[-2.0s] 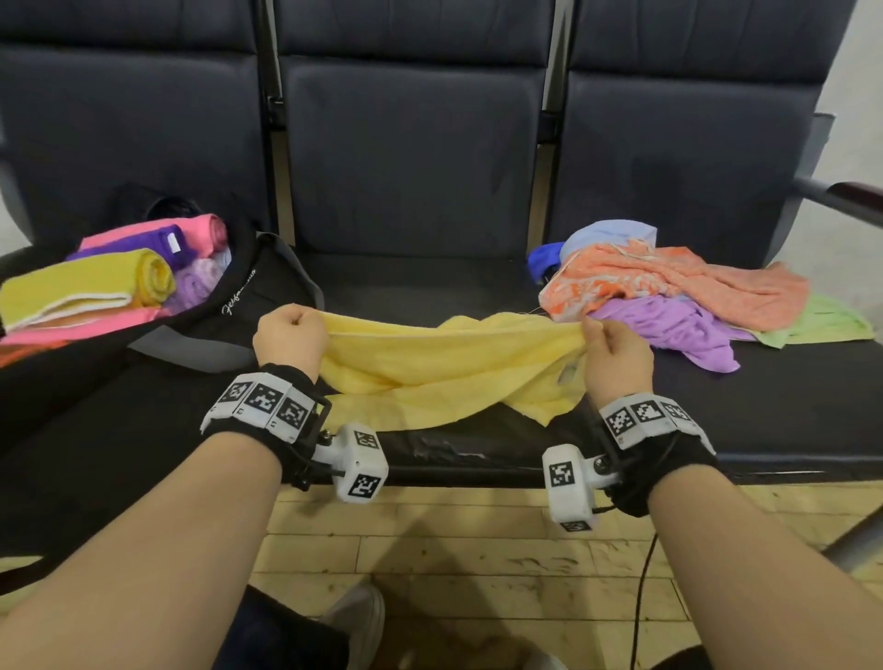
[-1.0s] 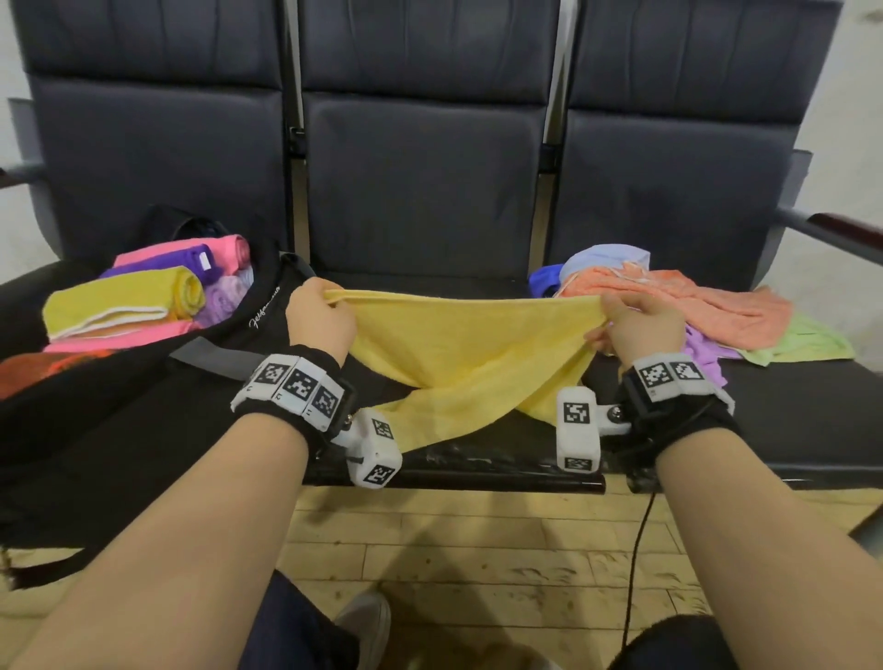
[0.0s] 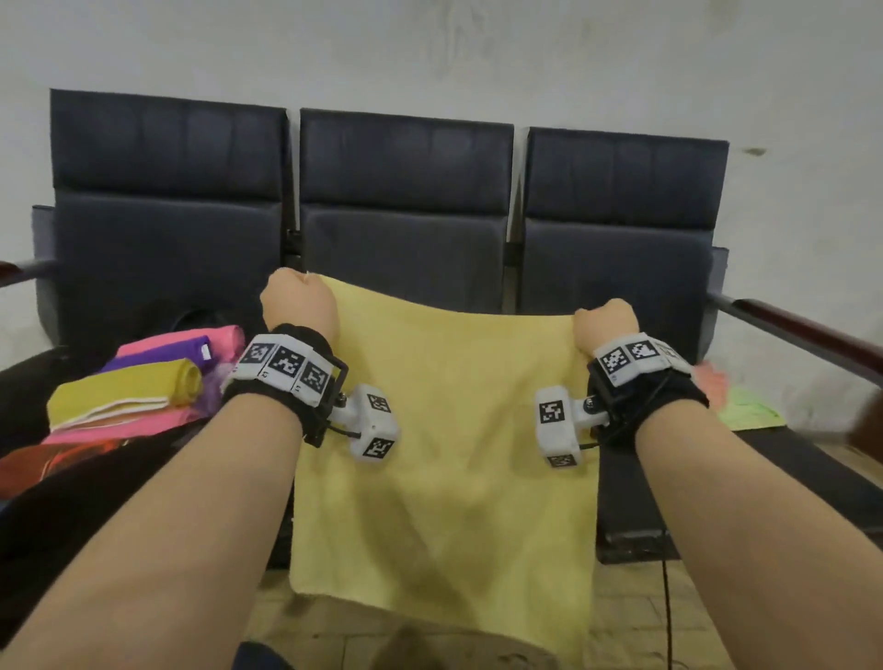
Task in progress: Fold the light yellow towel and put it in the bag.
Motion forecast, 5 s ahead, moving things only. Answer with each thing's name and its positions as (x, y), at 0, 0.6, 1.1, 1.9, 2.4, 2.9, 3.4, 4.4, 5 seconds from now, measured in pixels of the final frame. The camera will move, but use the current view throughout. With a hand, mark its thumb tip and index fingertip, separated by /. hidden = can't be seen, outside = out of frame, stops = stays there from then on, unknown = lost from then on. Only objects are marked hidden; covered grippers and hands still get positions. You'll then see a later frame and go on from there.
light yellow towel: (448, 463) (446, 471) (451, 477) (449, 491) (450, 485) (467, 402) (486, 442) (432, 446) (435, 455)
left hand: (303, 281)/(304, 294) (428, 381)/(433, 395) (456, 408)/(460, 412) (428, 439)/(458, 380) (414, 402)/(399, 405) (412, 250)/(401, 234) (443, 131)/(419, 131) (411, 471)/(400, 463) (404, 476)/(401, 475)
right hand: (588, 310)/(597, 319) (455, 385)/(465, 396) (454, 399)/(456, 401) (452, 404)/(441, 402) (491, 369)/(482, 367) (568, 243)/(551, 249) (603, 151)/(588, 211) (498, 443)/(497, 465) (499, 464)/(503, 485)

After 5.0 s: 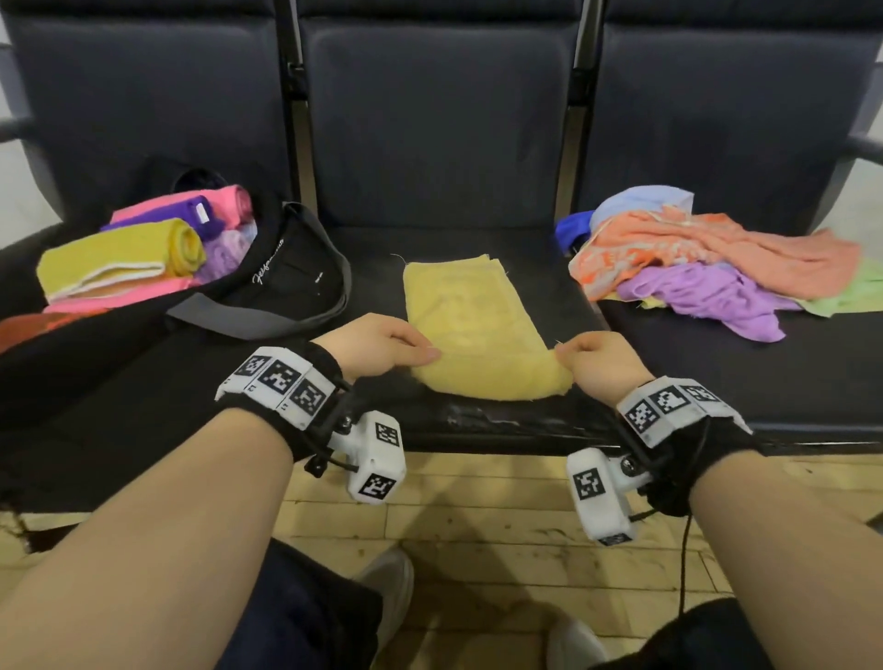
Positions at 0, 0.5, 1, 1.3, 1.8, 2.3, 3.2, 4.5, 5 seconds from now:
light yellow towel: (477, 332) (474, 333) (472, 338) (472, 338) (472, 331) (467, 349) (468, 343) (473, 360) (479, 379)
left hand: (441, 355)/(437, 354) (442, 349)/(441, 352) (431, 374)/(443, 369) (452, 396)/(447, 382) (431, 359)/(435, 349) (425, 368)/(420, 365) (419, 364)/(425, 348) (438, 383)/(430, 356) (433, 352)/(422, 359)
right hand: (556, 344)/(559, 369) (564, 347)/(564, 368) (546, 370)/(532, 368) (531, 400)/(522, 377) (532, 374)/(523, 359) (529, 368)/(526, 352) (528, 375)/(524, 359) (528, 377)/(518, 366) (538, 350)/(547, 352)

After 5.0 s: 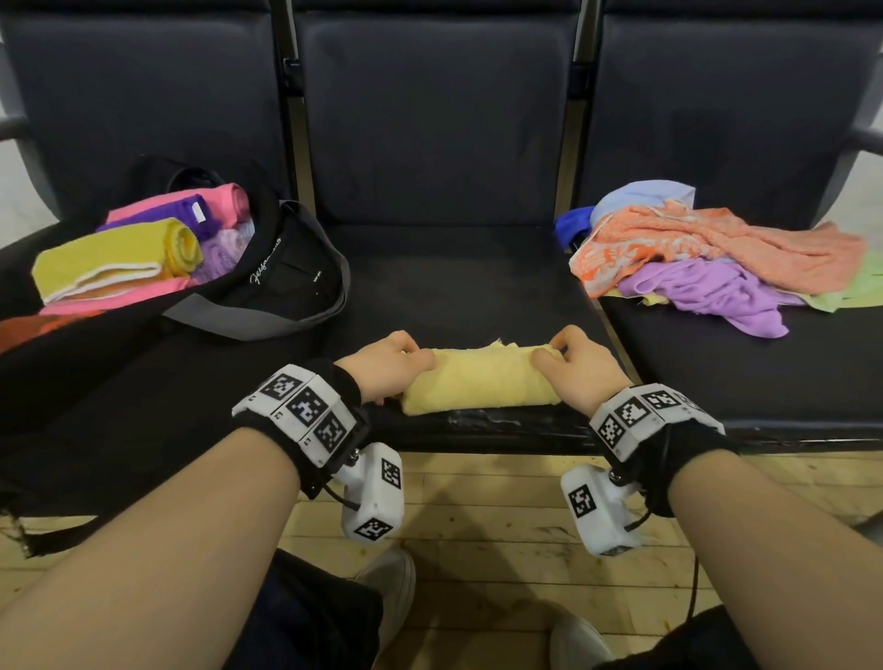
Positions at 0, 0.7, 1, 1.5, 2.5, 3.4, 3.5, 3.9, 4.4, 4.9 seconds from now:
light yellow towel: (480, 378) (476, 388) (472, 378) (479, 373) (480, 369) (397, 269) (340, 256) (74, 175) outside outside
left hand: (433, 351)/(423, 359) (453, 430)/(457, 368) (440, 384)/(445, 338) (435, 332)/(425, 345) (426, 384)/(439, 354) (341, 219)/(332, 235) (275, 202)/(261, 215) outside outside outside
right hand: (539, 349)/(549, 351) (519, 356)/(506, 359) (524, 393)/(502, 370) (540, 340)/(548, 330) (534, 395)/(520, 347) (448, 218)/(444, 233) (405, 220)/(408, 212) (167, 136)/(225, 272) outside/(75, 230) (7, 188)/(72, 211)

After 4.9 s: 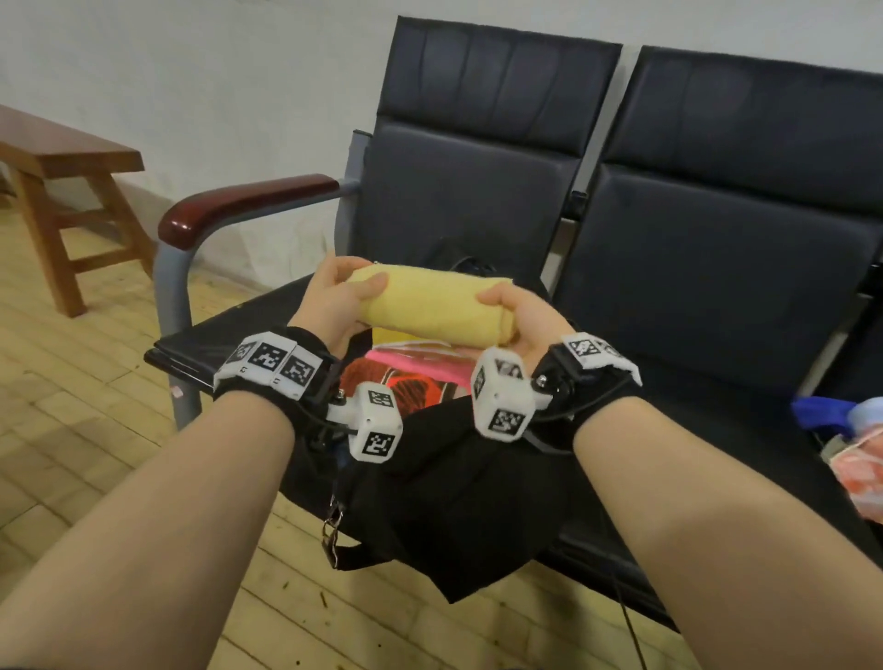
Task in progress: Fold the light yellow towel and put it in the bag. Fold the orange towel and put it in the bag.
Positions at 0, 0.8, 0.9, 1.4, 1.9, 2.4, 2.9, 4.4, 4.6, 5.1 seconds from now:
light yellow towel: (432, 305) (428, 355) stops
orange patterned towel: (861, 477) (861, 477) (861, 477) (861, 477) (861, 477) (861, 477) outside (739, 400) (721, 439) (848, 519)
left hand: (385, 277)/(373, 268) (395, 335)/(374, 329) (392, 327)/(371, 311) (399, 272)/(408, 316) (626, 266)/(632, 324) outside outside (879, 346)/(879, 356) (804, 400)/(818, 428) (731, 471)/(705, 486)
right hand: (471, 306)/(483, 321) (459, 350)/(488, 342) (468, 342)/(487, 326) (484, 291)/(460, 348) (763, 297)/(701, 375) outside outside outside outside (801, 494)/(796, 469)

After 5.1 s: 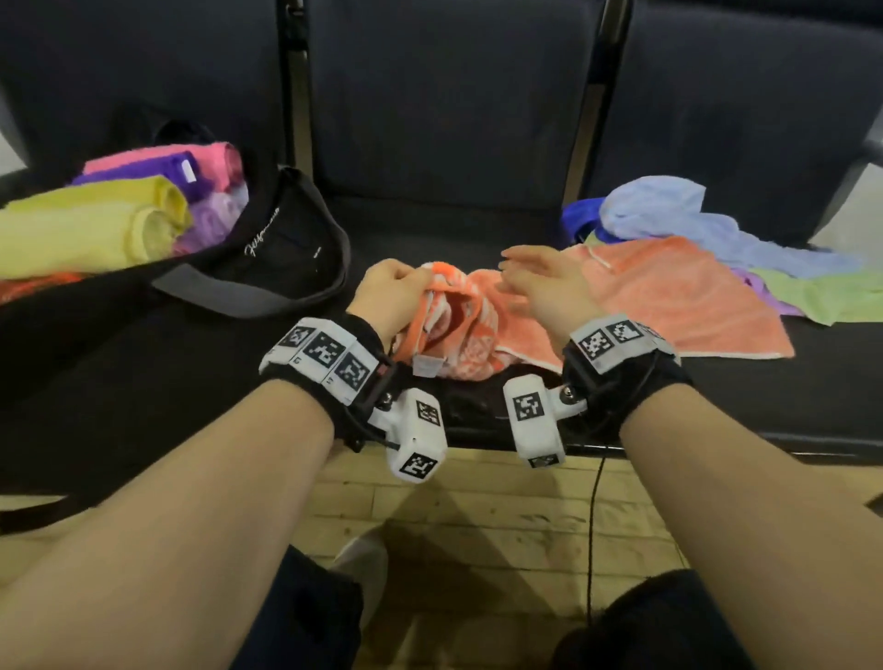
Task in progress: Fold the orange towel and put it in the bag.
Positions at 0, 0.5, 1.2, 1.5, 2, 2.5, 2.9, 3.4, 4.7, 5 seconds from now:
orange patterned towel: (607, 301) (612, 306) (649, 297) (656, 305) (653, 304) (640, 306) (528, 303) (648, 307) (488, 303) (486, 306)
left hand: (440, 275)/(425, 300) (461, 237)/(448, 259) (441, 269)/(452, 263) (490, 302)/(506, 304) (481, 290)/(478, 235) (519, 246)/(524, 249) (295, 167)/(311, 183) (524, 335)/(533, 309) (410, 231)/(407, 233) (470, 241)/(465, 250)
right hand: (505, 278)/(501, 255) (472, 301)/(464, 299) (589, 272)/(580, 286) (496, 296)/(507, 295) (526, 262)/(531, 278) (484, 302)/(510, 279) (586, 305)/(582, 307) (522, 290)/(531, 301) (565, 269)/(559, 274) (530, 277)/(527, 264)

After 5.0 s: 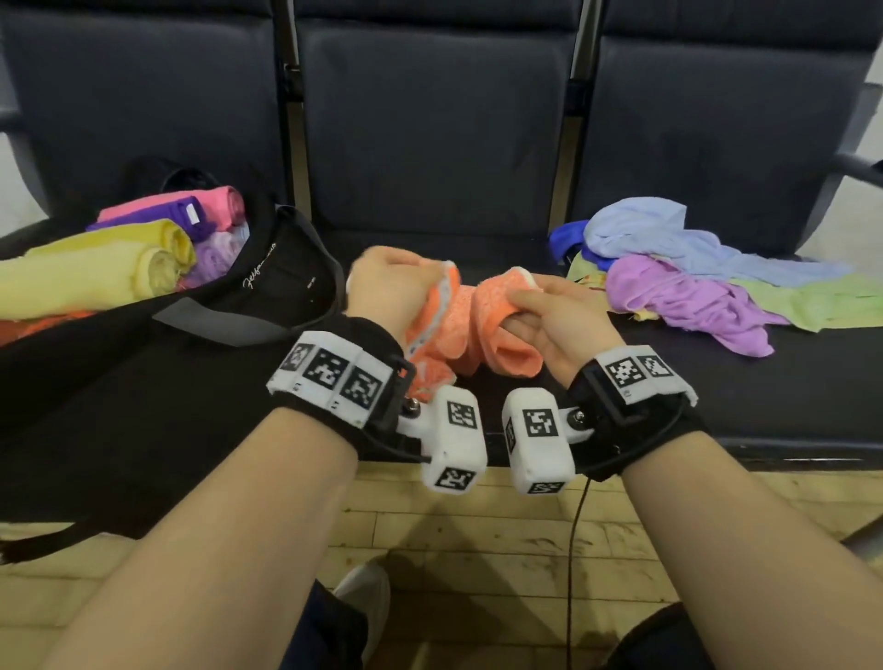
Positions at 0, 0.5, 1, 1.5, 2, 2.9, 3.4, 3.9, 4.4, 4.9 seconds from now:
orange patterned towel: (466, 325) (479, 343) (486, 345) (474, 342) (470, 343) (468, 346) (482, 347) (492, 208) (493, 252) (476, 277)
left hand: (447, 265)/(443, 273) (470, 274)/(475, 274) (483, 295)/(511, 293) (459, 314)/(463, 324) (346, 295)/(335, 292) (320, 307)/(337, 298) (365, 318)/(357, 307) (323, 135)/(309, 116) (302, 113)/(296, 114) (374, 164)/(374, 182)
right hand: (506, 296)/(503, 284) (488, 283)/(487, 287) (492, 279)/(490, 284) (499, 287)/(498, 288) (592, 279)/(586, 279) (616, 288)/(608, 284) (636, 292)/(629, 292) (723, 164)/(718, 161) (766, 147)/(762, 145) (614, 167)/(615, 184)

